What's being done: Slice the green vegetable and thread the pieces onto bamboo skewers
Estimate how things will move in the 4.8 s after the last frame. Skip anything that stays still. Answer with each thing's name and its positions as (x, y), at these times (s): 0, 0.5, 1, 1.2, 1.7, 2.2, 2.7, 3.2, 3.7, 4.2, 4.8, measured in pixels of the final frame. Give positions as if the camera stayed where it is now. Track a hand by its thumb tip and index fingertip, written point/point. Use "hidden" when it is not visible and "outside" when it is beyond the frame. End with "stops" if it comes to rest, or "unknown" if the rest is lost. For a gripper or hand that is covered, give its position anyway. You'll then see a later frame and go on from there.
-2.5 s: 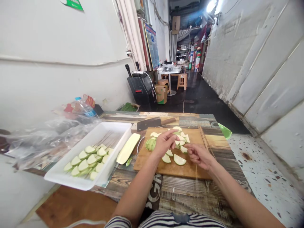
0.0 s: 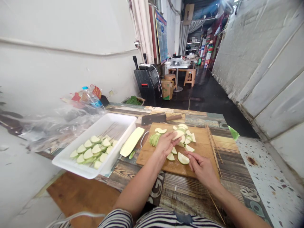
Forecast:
bamboo skewer: (203, 184) (203, 184) (204, 184) (203, 184) (203, 184) (202, 183) (202, 179) (200, 179) (200, 177) (204, 179) (201, 179)
half-moon zucchini slice: (179, 134) (179, 135) (179, 135) (179, 135) (179, 135) (180, 136) (178, 135) (180, 137) (180, 137) (183, 139) (169, 132)
left hand: (177, 132)/(177, 132) (177, 133)/(177, 132) (177, 133)/(177, 132) (177, 133)/(177, 132) (178, 133)/(178, 133) (179, 133)/(178, 134) (177, 131)/(178, 132) (178, 133)/(179, 133) (178, 133)/(179, 134) (182, 134)/(182, 135) (172, 129)/(172, 129)

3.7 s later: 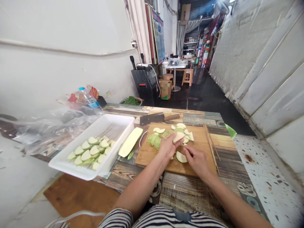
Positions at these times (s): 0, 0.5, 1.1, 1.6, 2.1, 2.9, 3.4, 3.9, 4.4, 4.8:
bamboo skewer: (199, 175) (203, 177) (200, 177) (204, 182) (203, 181) (206, 174) (206, 180) stops
half-moon zucchini slice: (179, 136) (181, 138) (167, 131) (170, 133) (176, 135) (188, 142) (179, 133) stops
left hand: (177, 133)/(178, 134) (180, 134)/(180, 135) (170, 129)/(170, 128) (168, 127)/(179, 125) (172, 127)/(182, 125) (186, 137)/(189, 139) (176, 131)/(178, 132) stops
right hand: (185, 150)/(181, 147) (186, 150)/(182, 150) (188, 156)/(182, 155) (185, 159)/(179, 158) (188, 155)/(183, 153) (196, 146)/(192, 145) (189, 155)/(183, 153) stops

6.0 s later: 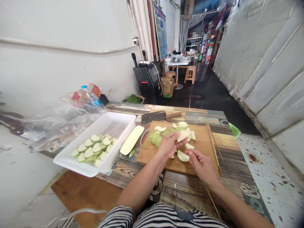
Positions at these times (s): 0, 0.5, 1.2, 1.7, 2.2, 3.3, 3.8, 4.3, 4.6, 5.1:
bamboo skewer: (203, 179) (206, 178) (204, 172) (206, 173) (207, 169) (225, 191) (236, 173) (246, 156) (224, 172) (213, 187)
half-moon zucchini slice: (183, 136) (183, 135) (185, 135) (185, 135) (189, 134) (214, 173) (262, 116) hidden hidden hidden
large half-moon zucchini slice: (183, 156) (183, 156) (183, 156) (183, 156) (183, 156) (183, 156) (183, 156) (183, 156) (188, 154) (186, 140)
left hand: (180, 133)/(182, 134) (180, 133)/(183, 133) (181, 133)/(184, 133) (182, 133)/(185, 133) (189, 136)/(189, 132) (219, 177)/(218, 167) (191, 164)/(196, 156) (180, 158)/(188, 153) (189, 159)/(194, 153) (186, 140)/(186, 139)
right hand: (188, 152)/(184, 154) (189, 150)/(186, 153) (190, 149)/(186, 152) (189, 149)/(186, 151) (192, 147)/(187, 147) (219, 179)/(217, 180) (278, 110)/(276, 114) (237, 147)/(229, 141) (209, 152)/(206, 150) (199, 161)/(194, 157)

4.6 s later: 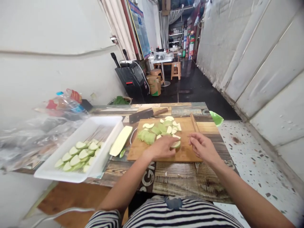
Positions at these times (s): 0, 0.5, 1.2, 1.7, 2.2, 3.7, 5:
bamboo skewer: (202, 152) (196, 166) (194, 167) (195, 167) (193, 166) (192, 157) (190, 158)
large half-moon zucchini slice: (175, 144) (171, 132) (169, 130) (170, 130) (171, 130) (172, 130) (178, 135)
left hand: (176, 148)/(180, 142) (171, 131)/(171, 131) (166, 129)/(169, 129) (167, 128)/(170, 128) (169, 130)/(171, 128) (169, 128)/(172, 126) (173, 134)/(178, 130)
right hand: (189, 138)/(188, 137) (183, 147)/(179, 146) (181, 151)/(177, 148) (181, 151)/(177, 149) (180, 147)/(177, 148) (180, 144)/(178, 147) (184, 150)/(182, 152)

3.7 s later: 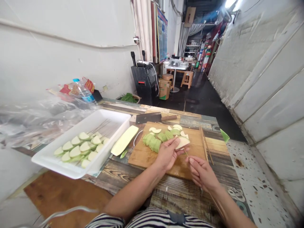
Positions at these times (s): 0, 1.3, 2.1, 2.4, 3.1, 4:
bamboo skewer: (201, 178) (200, 180) (200, 181) (204, 185) (217, 168) (209, 168)
large half-moon zucchini slice: (182, 142) (191, 151) (183, 145) (193, 155) (214, 148) (205, 149)
left hand: (181, 140)/(184, 138) (189, 150)/(194, 146) (182, 143)/(187, 141) (192, 152)/(195, 150) (181, 145)/(185, 139) (183, 143)/(180, 143)
right hand: (189, 159)/(185, 162) (193, 169)/(191, 169) (192, 168)/(187, 166) (194, 166)/(187, 166) (213, 156)/(207, 154) (204, 156)/(198, 154)

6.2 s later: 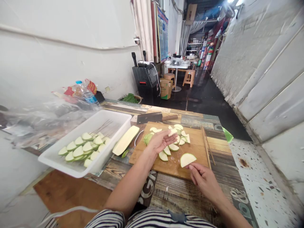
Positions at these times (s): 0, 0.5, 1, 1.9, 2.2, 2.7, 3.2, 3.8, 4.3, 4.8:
bamboo skewer: (197, 179) (197, 180) (198, 179) (197, 178) (201, 177) (198, 175) (199, 173) (200, 173) (208, 158) (202, 162)
large half-moon zucchini slice: (188, 160) (188, 159) (188, 159) (187, 158) (189, 158) (190, 156) (192, 154) (194, 151) (204, 140) (198, 143)
small half-moon zucchini slice: (173, 132) (174, 133) (176, 134) (178, 135) (178, 135) (180, 135) (185, 140) (191, 142) (204, 132) (196, 135)
left hand: (171, 131)/(172, 131) (171, 132)/(173, 131) (174, 132)/(176, 133) (175, 133)/(178, 134) (177, 133)/(179, 134) (178, 134)/(180, 133) (184, 139)/(186, 137) (191, 145)/(193, 143) (179, 142)/(180, 138) (178, 142)/(180, 144)
right hand: (189, 167)/(185, 171) (189, 166)/(185, 171) (189, 165)/(185, 169) (188, 166)/(184, 168) (192, 164)/(188, 168) (192, 163)/(188, 167) (192, 162)/(188, 163) (194, 158)/(193, 166) (203, 156)/(198, 153) (200, 157)/(194, 156)

